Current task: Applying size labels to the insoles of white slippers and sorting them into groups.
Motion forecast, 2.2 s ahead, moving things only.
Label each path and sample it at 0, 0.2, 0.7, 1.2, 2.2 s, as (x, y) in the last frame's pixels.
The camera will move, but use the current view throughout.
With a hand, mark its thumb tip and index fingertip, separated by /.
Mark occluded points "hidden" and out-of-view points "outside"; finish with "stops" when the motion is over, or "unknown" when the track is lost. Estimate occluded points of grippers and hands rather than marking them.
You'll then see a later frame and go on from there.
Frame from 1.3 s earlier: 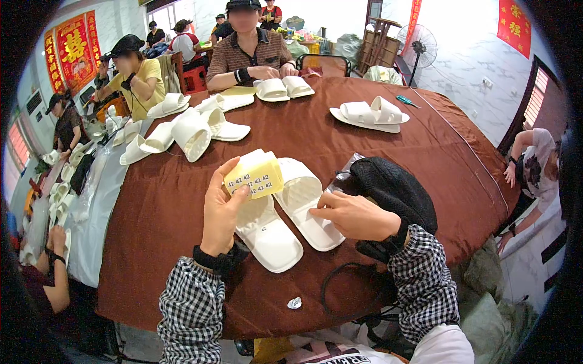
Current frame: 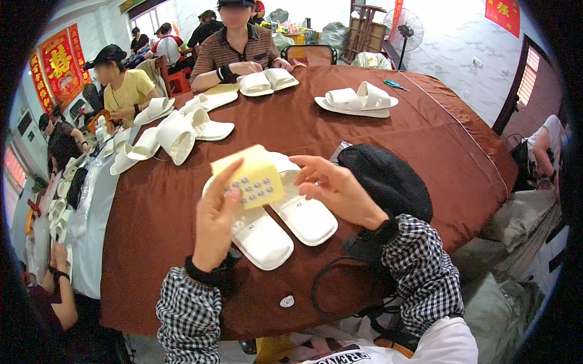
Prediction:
yellow size label sheets: (248, 177) (197, 166) (202, 172) (183, 170) (241, 214)
white slipper: (255, 226) (255, 226) (248, 222) (217, 224) (183, 221)
white slipper: (301, 202) (301, 202) (289, 200) (259, 212) (224, 209)
left hand: (242, 192)/(242, 162) (189, 177)/(198, 160) (218, 214)/(208, 168) (199, 204)/(185, 161) (245, 253)/(250, 222)
right hand: (302, 191)/(293, 168) (314, 185)/(308, 171) (302, 185)/(294, 162) (285, 211)/(278, 180) (374, 105)/(369, 106)

